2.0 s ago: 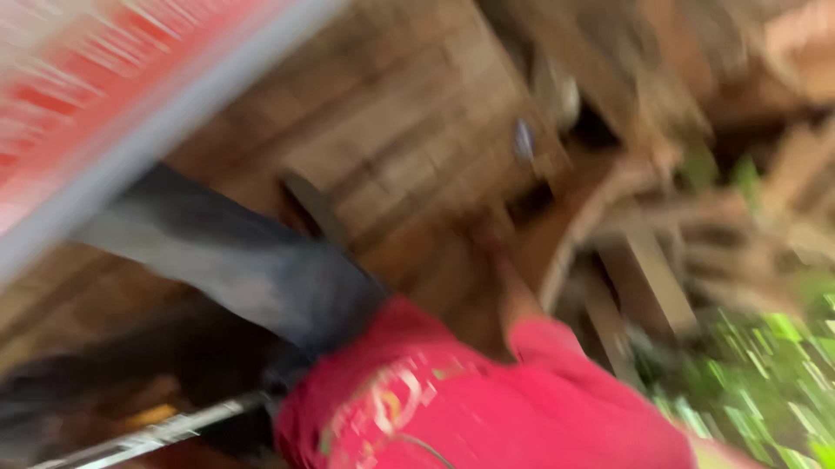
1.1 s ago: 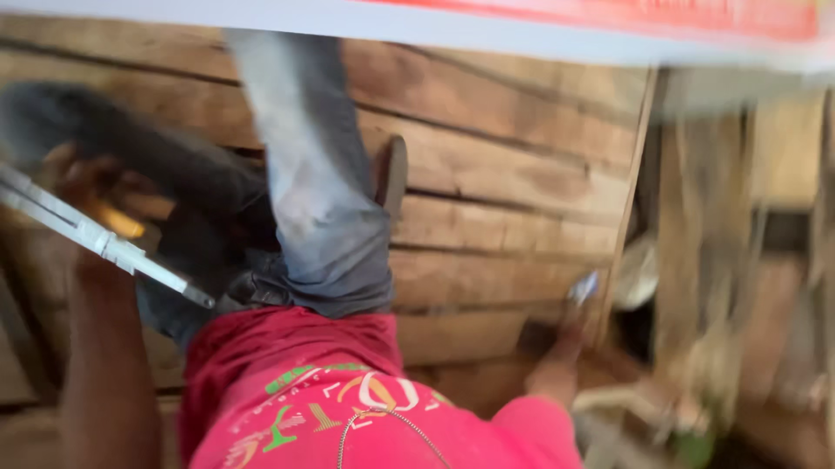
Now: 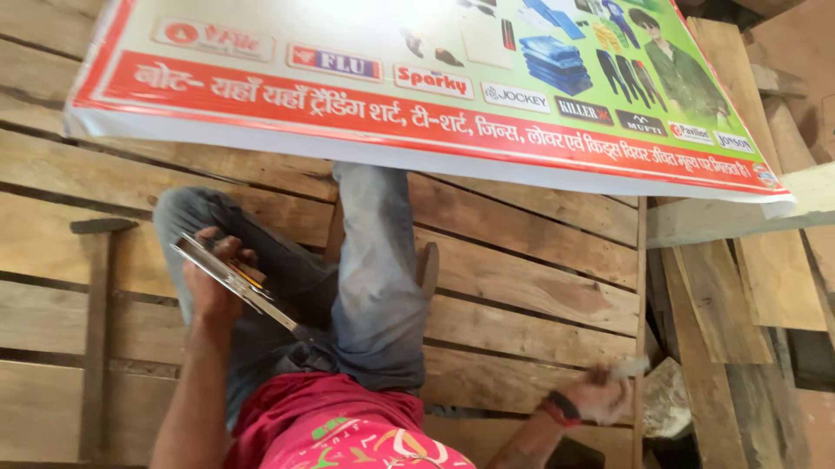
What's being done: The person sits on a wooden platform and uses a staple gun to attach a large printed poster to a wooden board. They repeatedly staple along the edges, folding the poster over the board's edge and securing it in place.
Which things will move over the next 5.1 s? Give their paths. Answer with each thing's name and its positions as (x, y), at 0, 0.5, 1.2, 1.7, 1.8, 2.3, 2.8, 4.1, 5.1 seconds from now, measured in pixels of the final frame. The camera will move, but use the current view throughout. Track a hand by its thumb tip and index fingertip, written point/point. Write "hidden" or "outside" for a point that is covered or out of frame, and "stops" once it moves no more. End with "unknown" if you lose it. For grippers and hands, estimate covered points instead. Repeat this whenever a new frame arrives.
metal staple gun: (232, 279) (290, 286) (304, 268) (298, 275) (295, 277) (283, 272) (274, 265) (255, 268) (292, 255)
strip of staples: (629, 369) (317, 269) (295, 269) hidden hidden hidden hidden hidden hidden
left hand: (230, 242)/(215, 229) (284, 254)/(265, 243) (316, 251)/(292, 240) (310, 258)/(286, 245) (305, 259)/(282, 246) (284, 255)/(272, 239) (276, 230)/(263, 223) (270, 235)/(268, 231) (283, 240)/(256, 228)
right hand: (613, 370)/(614, 365) (353, 284)/(343, 272) (309, 279)/(303, 266) (305, 279)/(304, 253) (305, 275)/(302, 255) (287, 277)/(285, 255) (317, 279)/(296, 257) (280, 326)/(271, 276) (306, 277)/(312, 268)

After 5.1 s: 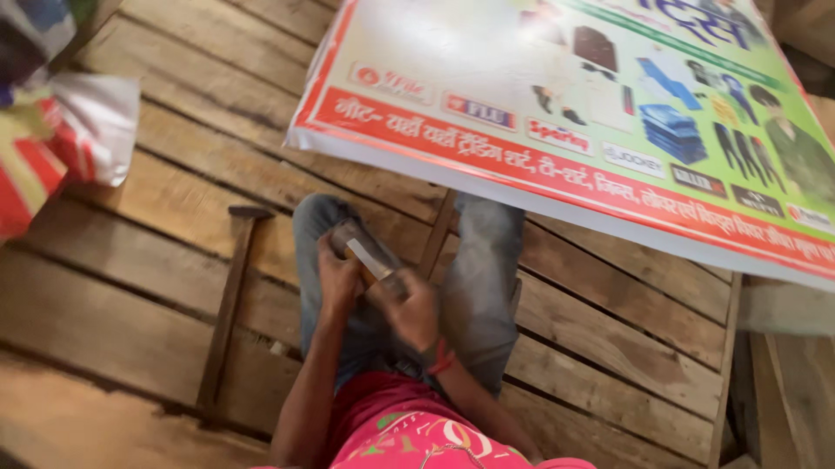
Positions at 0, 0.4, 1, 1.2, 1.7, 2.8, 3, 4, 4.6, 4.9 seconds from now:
metal staple gun: (368, 261) (386, 230) (239, 230) (270, 228) (279, 229) (299, 178) (295, 179) (289, 172) (294, 169) (303, 199)
printed poster on wooden board: (568, 104) (568, 104) (568, 104) (568, 104) (546, 96) (523, 91) (518, 92) (502, 79) (513, 63) (500, 82)
left hand: (362, 244)/(339, 227) (385, 273)/(381, 250) (284, 250)/(258, 244) (305, 249)/(283, 237) (314, 248)/(292, 235) (294, 227)/(283, 171) (284, 223)/(277, 165) (295, 205)/(279, 171) (310, 172)/(297, 172) (318, 225)/(313, 202)
right hand: (379, 285)/(385, 277) (443, 239)/(429, 230) (299, 138)/(319, 131) (322, 139)/(328, 141) (337, 148)/(355, 156) (331, 142)/(345, 134) (327, 144)/(340, 135) (318, 145)/(326, 144) (320, 142)/(329, 137) (338, 148)/(349, 143)

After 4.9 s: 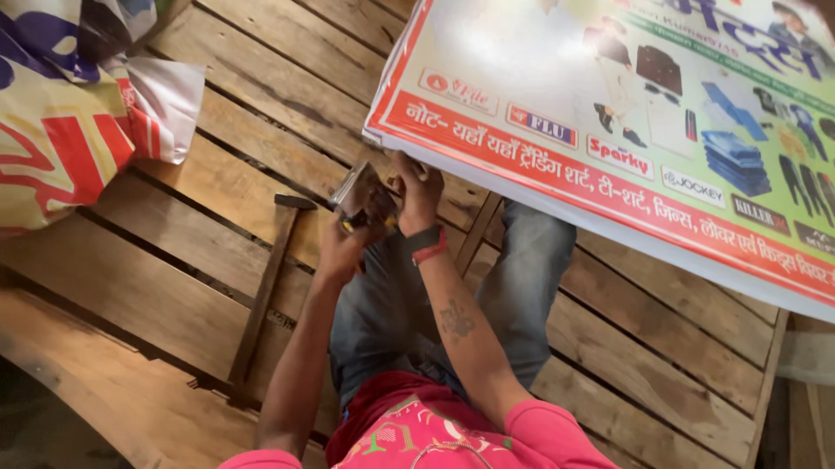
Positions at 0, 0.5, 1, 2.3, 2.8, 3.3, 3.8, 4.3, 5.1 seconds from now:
metal staple gun: (361, 198) (369, 240) (367, 243) (418, 209) (414, 211) (399, 259) (403, 258) (444, 221) (433, 212)
printed poster on wooden board: (620, 111) (620, 111) (605, 145) (589, 153) (581, 160) (595, 166) (579, 157) (572, 154) (567, 149)
left hand: (372, 224)/(370, 202) (377, 265)/(380, 246) (374, 266)/(374, 242) (416, 241)/(408, 205) (426, 220)/(414, 217) (401, 281)/(403, 276) (406, 284)/(410, 269) (434, 259)/(436, 215) (444, 224)/(436, 216)
right hand: (403, 154)/(412, 149) (451, 188)/(448, 186) (451, 185)/(456, 182) (442, 190)/(450, 176) (439, 191)/(447, 181) (511, 208)/(502, 200) (473, 189)/(480, 182) (467, 195)/(461, 198) (461, 185)/(462, 179)

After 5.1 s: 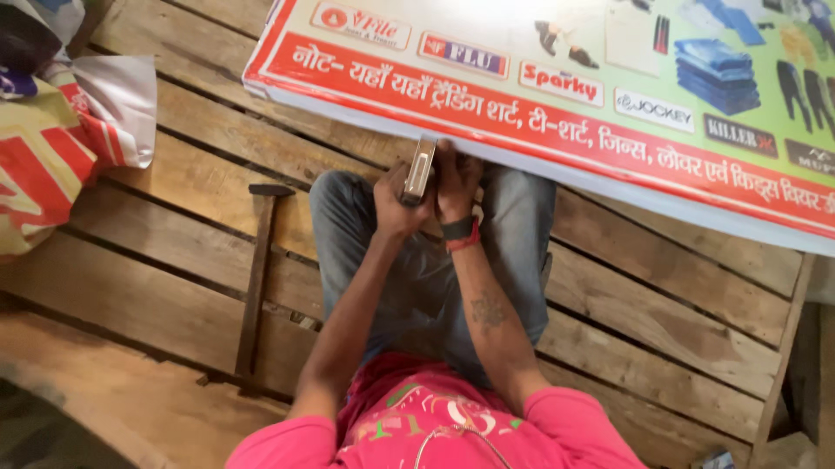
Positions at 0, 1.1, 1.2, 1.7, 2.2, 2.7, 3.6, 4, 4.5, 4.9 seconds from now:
metal staple gun: (417, 172) (394, 228) (394, 226) (391, 218) (434, 174) (428, 173) (400, 217) (407, 219) (407, 201) (445, 162)
printed poster on wooden board: (555, 81) (539, 87) (540, 85) (523, 93) (528, 88) (530, 87) (577, 87) (580, 84) (574, 90) (573, 86)
left hand: (430, 183)/(421, 176) (392, 251)/(397, 231) (391, 258)/(398, 233) (400, 256)/(402, 227) (429, 220)/(425, 172) (437, 189)/(422, 186) (410, 231)/(411, 234) (413, 230)/(417, 229) (415, 235)/(412, 209) (432, 200)/(436, 158)
right hand: (444, 138)/(445, 131) (482, 136)/(477, 131) (479, 134)/(476, 131) (468, 154)/(458, 146) (460, 149)/(445, 157) (454, 142)/(447, 151) (442, 114)/(415, 101) (506, 126)/(492, 124) (479, 138)/(480, 122) (474, 138)/(468, 133)

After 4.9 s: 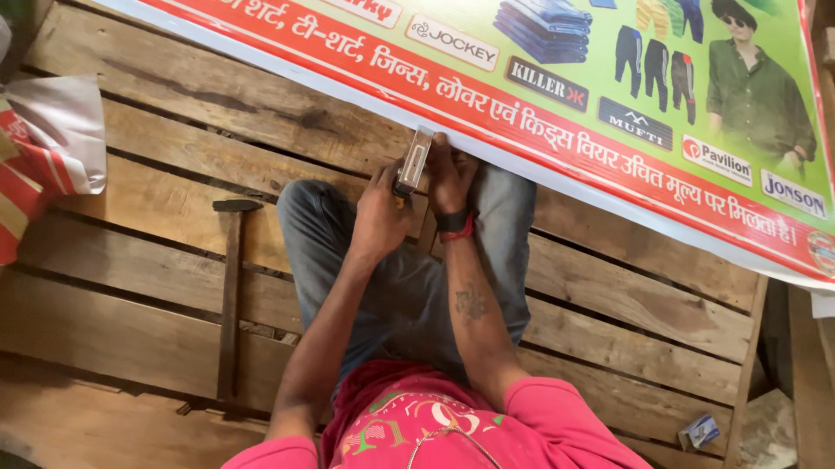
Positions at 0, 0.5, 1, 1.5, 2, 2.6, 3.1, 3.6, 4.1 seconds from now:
metal staple gun: (414, 162) (407, 161) (384, 219) (399, 223) (393, 226) (408, 202) (429, 180) (423, 176) (377, 211)
printed poster on wooden board: (535, 76) (531, 77) (518, 72) (510, 67) (521, 76) (524, 92) (524, 91) (519, 85) (488, 73)
left hand: (404, 201)/(403, 158) (418, 171)/(410, 164) (399, 221)/(400, 221) (407, 233)/(407, 239) (403, 233)/(402, 234) (406, 240)/(404, 205) (426, 210)/(425, 183) (433, 195)/(421, 186) (393, 226)/(393, 233)
right hand: (440, 135)/(435, 130) (434, 133)/(429, 127) (453, 163)/(445, 142) (549, 163)/(564, 152) (463, 129)/(498, 124) (463, 155)/(485, 144) (459, 155)/(475, 143) (453, 149)/(472, 138) (406, 137)/(424, 122)

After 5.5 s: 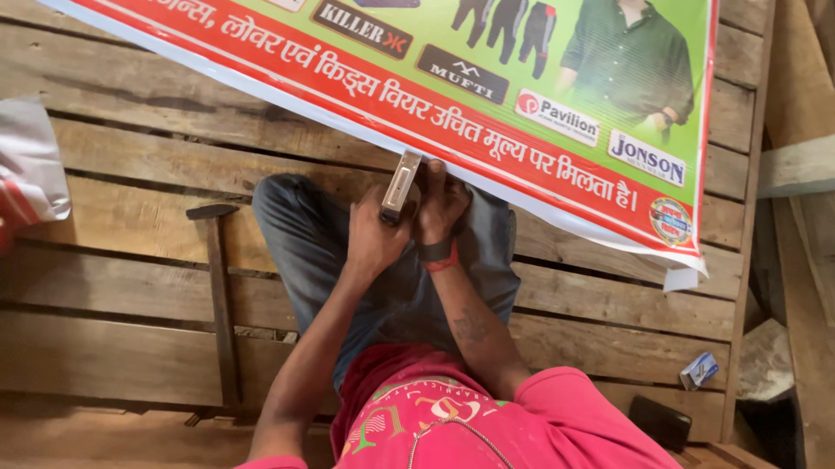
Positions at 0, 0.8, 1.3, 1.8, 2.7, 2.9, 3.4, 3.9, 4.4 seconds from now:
metal staple gun: (401, 188) (377, 210) (411, 253) (390, 240) stops
printed poster on wooden board: (437, 72) (421, 50) (399, 41) (375, 12) outside outside outside outside outside
left hand: (409, 207)/(399, 195) (380, 234)/(363, 216) (408, 239)/(395, 225) (304, 95)/(289, 85) (299, 92)/(273, 75) (301, 92)/(275, 77) (306, 97)/(273, 79) (303, 99)/(277, 79) (302, 100)/(249, 91)
right hand: (438, 164)/(430, 157) (433, 195)/(425, 181) (689, 141)/(691, 130) (688, 146)/(666, 139) (673, 143)/(645, 137) (673, 140)/(648, 133) (677, 143)/(651, 137) (679, 150)/(649, 144) (673, 150)/(648, 142)

